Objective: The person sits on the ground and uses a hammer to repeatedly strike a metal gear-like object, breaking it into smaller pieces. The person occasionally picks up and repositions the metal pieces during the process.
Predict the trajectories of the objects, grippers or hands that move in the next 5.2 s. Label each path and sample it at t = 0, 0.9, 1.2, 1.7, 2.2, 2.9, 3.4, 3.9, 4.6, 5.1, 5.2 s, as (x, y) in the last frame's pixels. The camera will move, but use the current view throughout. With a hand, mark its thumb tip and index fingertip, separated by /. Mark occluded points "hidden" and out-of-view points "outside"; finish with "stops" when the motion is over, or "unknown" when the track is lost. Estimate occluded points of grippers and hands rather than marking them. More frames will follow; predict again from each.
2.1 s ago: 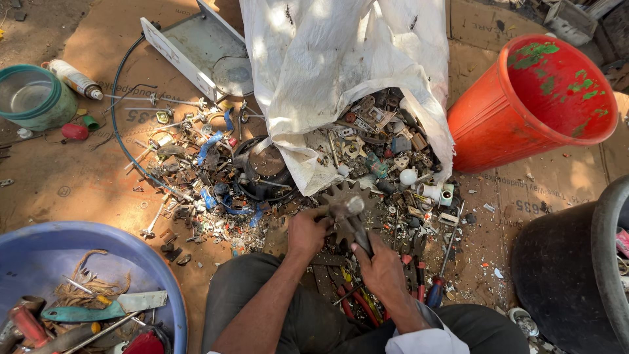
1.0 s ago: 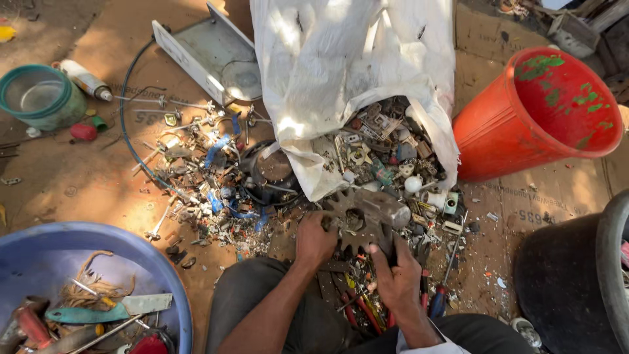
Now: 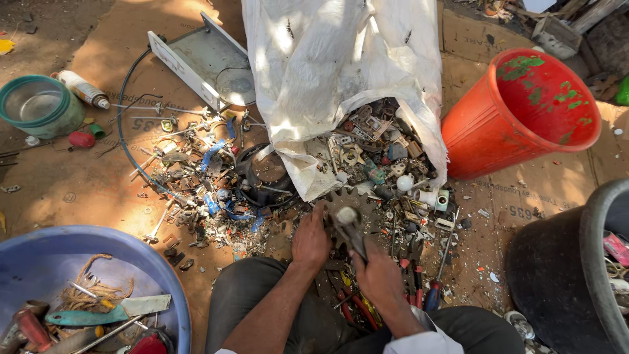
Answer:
metal hammer: (352, 233) (364, 226) (374, 228) (363, 231) (369, 238) (363, 228) (365, 244) (348, 233) (350, 249) (361, 245) (361, 245)
small round metal cap: hidden hidden (324, 222) (323, 223) (319, 224) (317, 220) (318, 224) (320, 221) (336, 227) (336, 234) (339, 236)
left hand: (326, 237)/(321, 206) (325, 231)/(316, 206) (326, 226)/(321, 213) (322, 229)/(322, 216) (321, 231)/(309, 206) (322, 229)/(311, 207) (317, 227)/(315, 215) (318, 223)/(321, 215) (335, 224)/(335, 222) stops
right hand: (353, 252)/(364, 241) (363, 248)/(370, 237) (366, 244)/(371, 239) (359, 250)/(368, 247) (361, 251)/(375, 235) (358, 246)/(369, 233) (358, 252)/(372, 234) (349, 247)/(357, 242) (342, 244)/(361, 218) (342, 246)/(350, 220) (337, 246)/(343, 223)

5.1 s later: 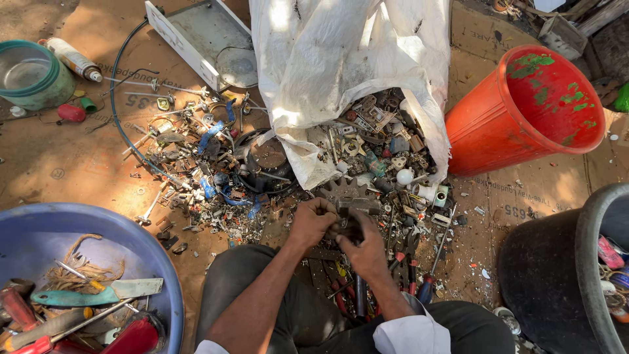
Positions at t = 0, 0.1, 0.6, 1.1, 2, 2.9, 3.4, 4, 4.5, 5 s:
small round metal cap: (336, 225) (339, 227) (345, 227) (354, 225) (380, 218) (365, 222) (371, 216) (378, 209) hidden hidden
left hand: (334, 215)/(334, 214) (336, 217)/(336, 215) (341, 214)/(339, 211) (347, 220)/(350, 215) (330, 208)/(333, 209) (319, 192)/(327, 200) (319, 191)/(321, 200) (318, 193)/(320, 197) (321, 203)/(309, 190) (318, 205)/(311, 184)
right hand: (343, 238)/(352, 213) (337, 237)/(345, 215) (349, 234)/(353, 220) (361, 225)/(359, 220) (383, 217)/(381, 216) (368, 225)/(365, 215) (381, 200)/(384, 193) (377, 214)/(383, 200) (411, 244)/(413, 236) (423, 210)/(424, 189)

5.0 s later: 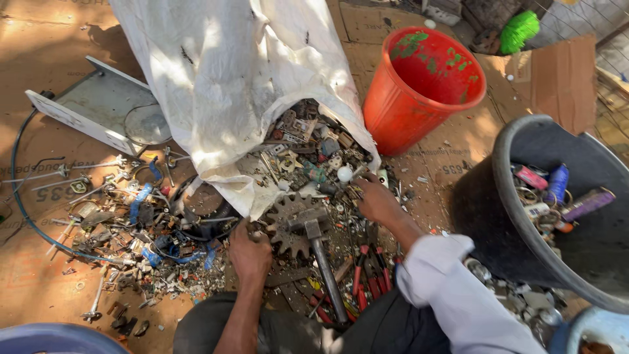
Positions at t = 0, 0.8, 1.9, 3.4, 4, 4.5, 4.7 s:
metal hammer: (318, 248) (318, 248) (317, 248) (317, 239) (297, 241) (310, 241) (306, 246)
small white light bulb: (345, 173) (335, 175) (269, 240) (268, 237) (265, 240) (259, 235) hidden
left hand: (258, 235)/(246, 217) (257, 230)/(251, 226) (263, 253)/(261, 231) (272, 244)/(261, 230) (270, 243)/(261, 229) (272, 244)/(270, 228) (268, 249)/(271, 230)
right hand: (361, 201)/(355, 181) (336, 180)/(331, 164) (311, 244)/(317, 257) (310, 255)/(316, 245) (298, 254)/(309, 246) (304, 251)/(311, 242) (299, 258)/(310, 250)

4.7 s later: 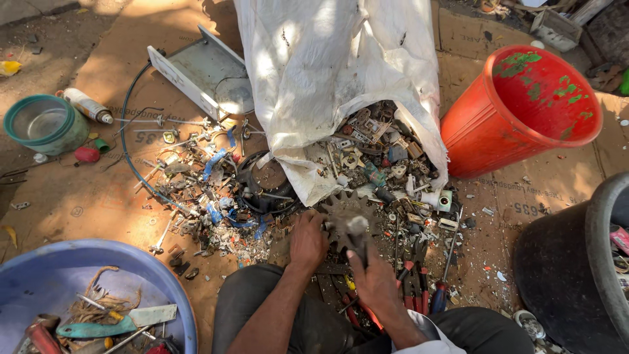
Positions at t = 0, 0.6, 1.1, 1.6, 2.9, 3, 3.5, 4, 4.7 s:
metal hammer: (358, 241) (364, 236) (350, 233) (351, 236) (369, 238) (368, 246) (368, 251) stops
small white light bulb: hidden hidden hidden (294, 235) (294, 235) (294, 235) (294, 235) (389, 259) (542, 299)
left hand: (318, 234)/(324, 217) (327, 225)/(325, 220) (324, 229)/(320, 216) (320, 234)/(325, 219) (330, 228)/(326, 216) (322, 217)/(316, 211) (352, 241)/(353, 241) (303, 229)/(291, 215) (314, 209)/(308, 206)
right hand: (348, 251)/(359, 246) (356, 246)/(362, 240) (348, 246)/(356, 247) (350, 250)/(361, 247) (365, 248)/(363, 251) (365, 247)/(361, 252) (353, 254)/(364, 231) (551, 231)/(540, 229) (532, 308)/(543, 285)

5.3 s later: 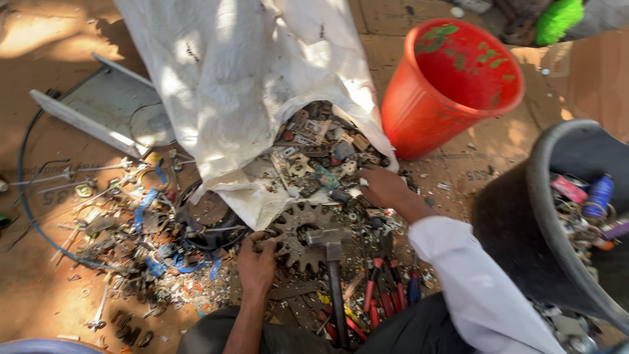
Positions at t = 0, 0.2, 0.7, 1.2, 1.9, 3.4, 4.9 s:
beige plastic switch piece: hidden hidden (346, 199) (403, 144) hidden hidden hidden
small dark electrical part: hidden hidden hidden hidden (374, 165) (284, 252) (282, 247)
left hand: (272, 242)/(261, 235) (267, 240)/(257, 235) (269, 240)/(261, 234) (272, 243)/(264, 237) (277, 240)/(266, 230) (283, 262)/(277, 247) (284, 254)/(284, 242)
right hand: (360, 188)/(357, 176) (343, 166)/(339, 162) (361, 201)/(357, 182) (403, 146)/(401, 141) (362, 170)/(364, 162) (321, 280)/(318, 269) (326, 285)/(328, 274)

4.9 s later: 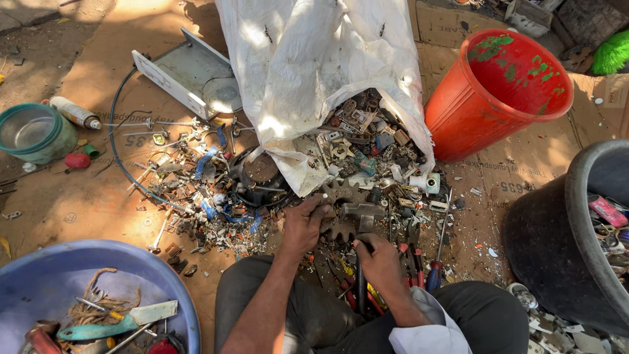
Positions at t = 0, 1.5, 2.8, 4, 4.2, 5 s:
metal hammer: (364, 241) (388, 227) (394, 223) (389, 246) stops
left hand: (327, 208)/(327, 198) (330, 213)/(333, 200) (285, 195)/(287, 192) (331, 223)/(328, 211) (331, 222)/(326, 208) (323, 206)/(320, 202)
right hand: (358, 244)/(360, 237) (376, 242)/(380, 244) (384, 233)/(386, 236) (381, 242)/(378, 245) stops

